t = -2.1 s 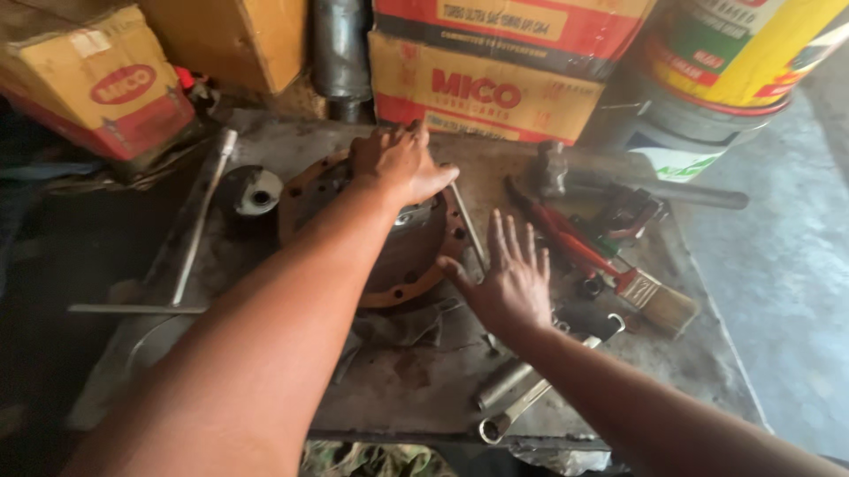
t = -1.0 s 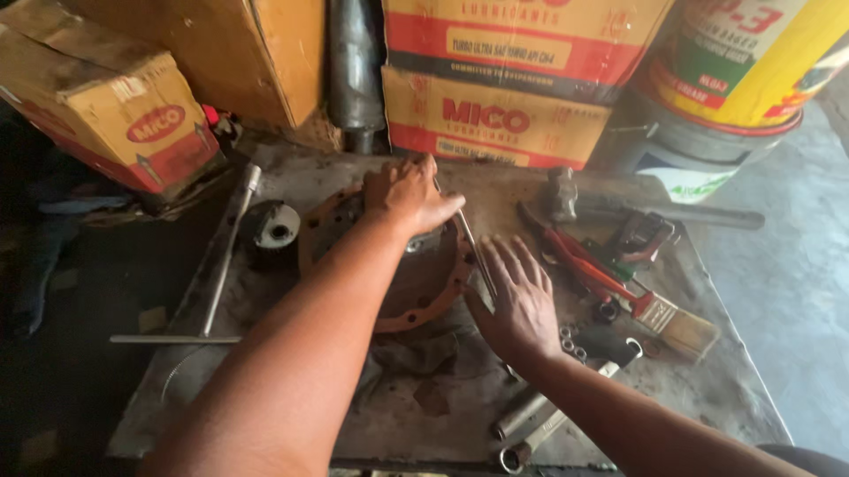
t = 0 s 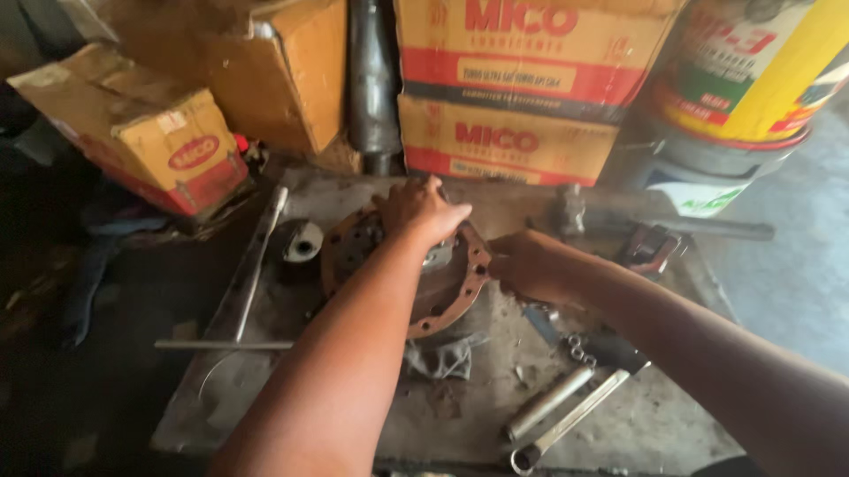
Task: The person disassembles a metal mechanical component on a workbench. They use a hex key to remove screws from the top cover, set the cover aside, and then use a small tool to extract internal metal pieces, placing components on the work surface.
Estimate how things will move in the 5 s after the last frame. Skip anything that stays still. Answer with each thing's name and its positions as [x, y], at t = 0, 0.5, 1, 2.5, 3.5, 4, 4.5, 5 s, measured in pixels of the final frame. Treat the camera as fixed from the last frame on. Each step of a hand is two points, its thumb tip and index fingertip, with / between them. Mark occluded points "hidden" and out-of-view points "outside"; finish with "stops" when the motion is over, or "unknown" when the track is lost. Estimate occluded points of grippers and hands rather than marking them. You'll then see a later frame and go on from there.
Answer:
long silver offset ring wrench: [488, 257] [495, 268] [501, 268] [492, 272] [491, 262] [493, 251] [500, 264] [495, 269]
left hand: [467, 211]/[436, 187] [461, 217]/[428, 178] [464, 213]/[425, 174] [467, 214]/[428, 172] [462, 212]/[422, 174] [462, 212]/[427, 176] [465, 215]/[426, 176] [472, 216]/[433, 174]
right hand: [492, 276]/[479, 272] [495, 288]/[500, 285] [494, 279]/[506, 284] [478, 283]/[507, 229] [491, 278]/[492, 248] [494, 271]/[478, 262] [490, 277]/[498, 283] [493, 286]/[502, 285]

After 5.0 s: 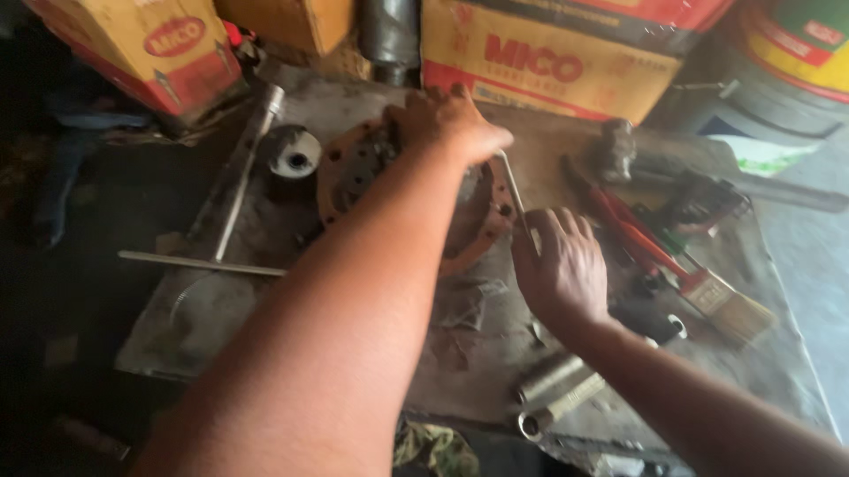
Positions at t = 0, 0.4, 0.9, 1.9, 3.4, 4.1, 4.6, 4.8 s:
right hand: [518, 232]/[527, 231] [506, 237]/[511, 220] [528, 239]/[519, 198] [527, 231]/[522, 190] [509, 244]/[518, 206] [528, 241]/[522, 191] [513, 264]/[517, 217] [524, 258]/[532, 219]

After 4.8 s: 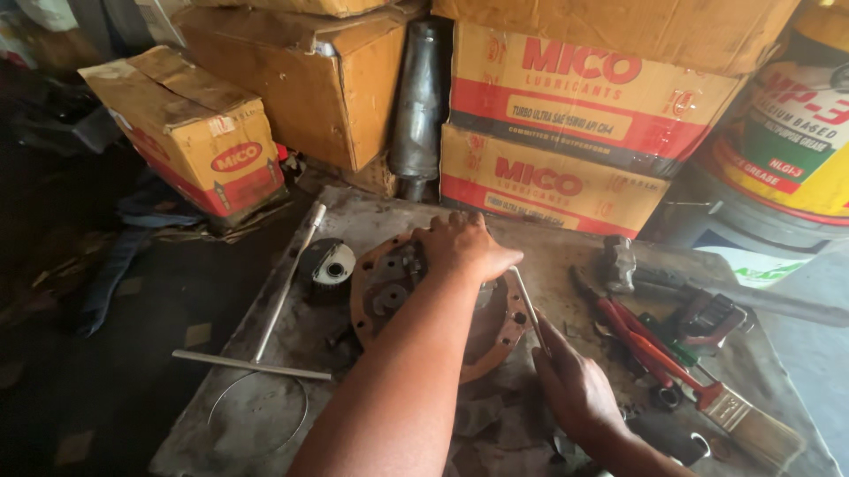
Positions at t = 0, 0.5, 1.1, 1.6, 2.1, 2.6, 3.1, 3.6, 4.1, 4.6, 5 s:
long silver offset ring wrench: [535, 321] [545, 320] [536, 318] [528, 320] [536, 320] [541, 304] [535, 315] [531, 318] [524, 320] [534, 338] [531, 336]
right hand: [541, 357]/[547, 319] [548, 349]/[539, 313] [540, 348]/[532, 309] [529, 353]/[536, 321] [540, 349]/[543, 311] [543, 320]/[532, 326] [532, 334]/[527, 300] [521, 335]/[524, 283] [518, 340]/[526, 315] [605, 292]/[605, 271] [572, 330]/[572, 310]

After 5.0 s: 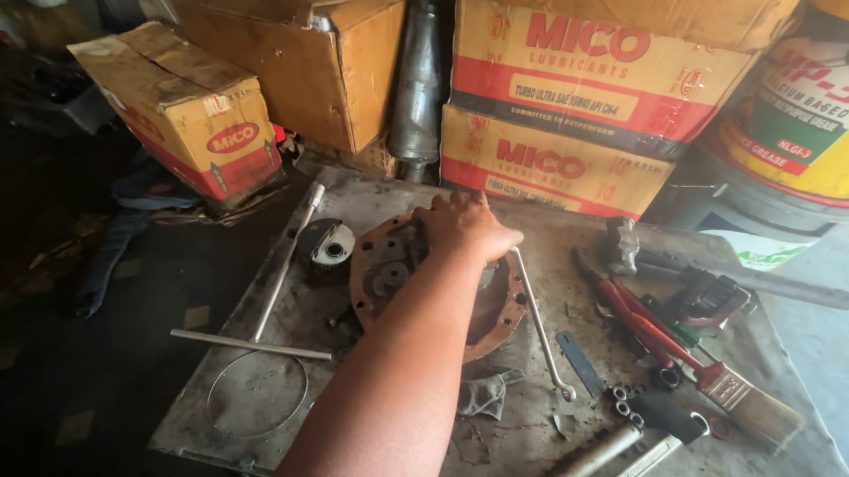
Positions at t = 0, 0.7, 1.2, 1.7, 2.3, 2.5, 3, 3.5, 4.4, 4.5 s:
long silver offset ring wrench: [537, 319] [532, 331] [535, 316] [541, 321] [534, 299] [539, 297] [542, 297] stops
left hand: [514, 241]/[472, 184] [504, 253]/[467, 207] [511, 239]/[472, 185] stops
right hand: [580, 312]/[580, 293] [580, 320]/[574, 301] [568, 326]/[561, 307] [585, 317]/[571, 304] [527, 312]/[531, 287] [535, 318]/[538, 284] [540, 317]/[530, 280] [556, 330]/[554, 283] [538, 315]/[522, 277] [541, 318]/[531, 278]

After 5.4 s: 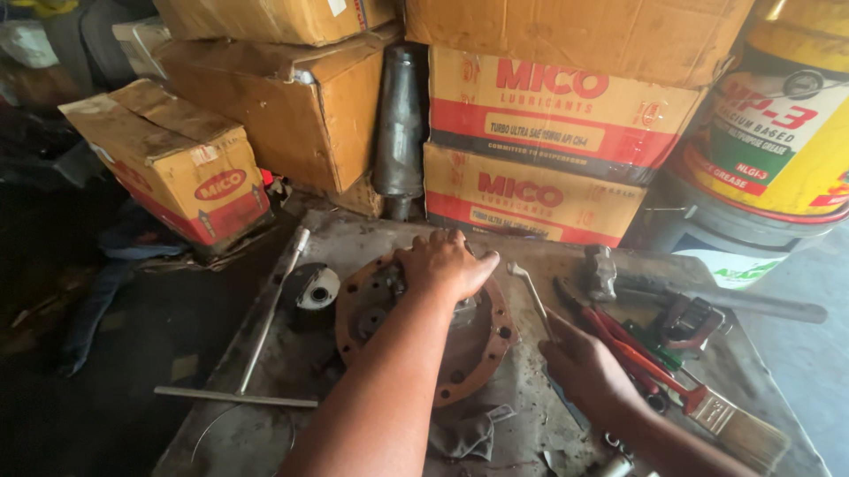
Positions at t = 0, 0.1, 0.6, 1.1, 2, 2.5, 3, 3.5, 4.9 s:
long silver offset ring wrench: [547, 322] [539, 325] [530, 328] [519, 337] [536, 324] [526, 329] [532, 315] [539, 315] [535, 321]
right hand: [540, 348]/[540, 315] [538, 349]/[529, 319] [526, 347]/[503, 320] [521, 362]/[522, 326] [534, 341]/[509, 313] [534, 347]/[514, 321] [525, 330]/[522, 332] [536, 329]/[523, 306] [534, 346]/[515, 297]

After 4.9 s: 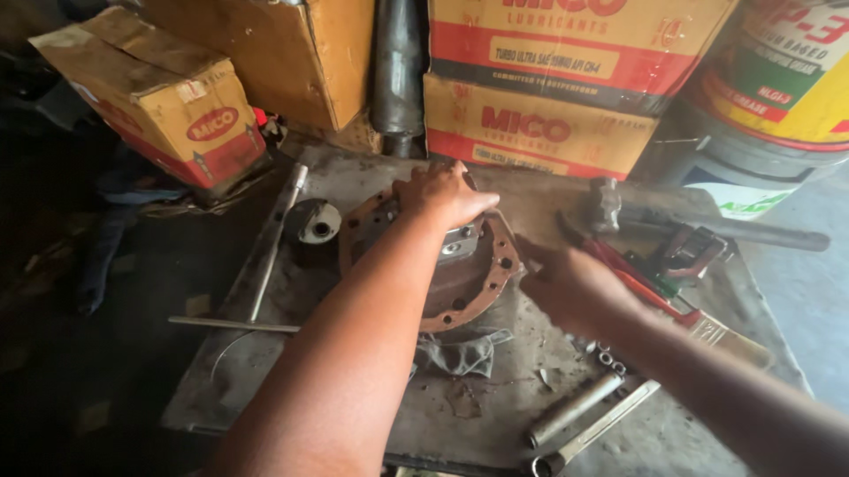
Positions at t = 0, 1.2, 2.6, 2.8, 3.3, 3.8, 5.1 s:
long silver offset ring wrench: [525, 258] [525, 249] [546, 149] [586, 116] [529, 113] [511, 111] [507, 134]
left hand: [492, 204]/[458, 168] [490, 204]/[455, 169] [465, 181]/[458, 187] [468, 176]/[459, 191] [465, 179]/[466, 184] [463, 180]/[466, 181] [467, 168]/[462, 182]
right hand: [524, 283]/[506, 236] [515, 260]/[495, 240] [563, 148]/[527, 134] [572, 149]/[562, 152] [521, 94]/[515, 130] [502, 99]/[505, 134] [494, 130]/[490, 157]

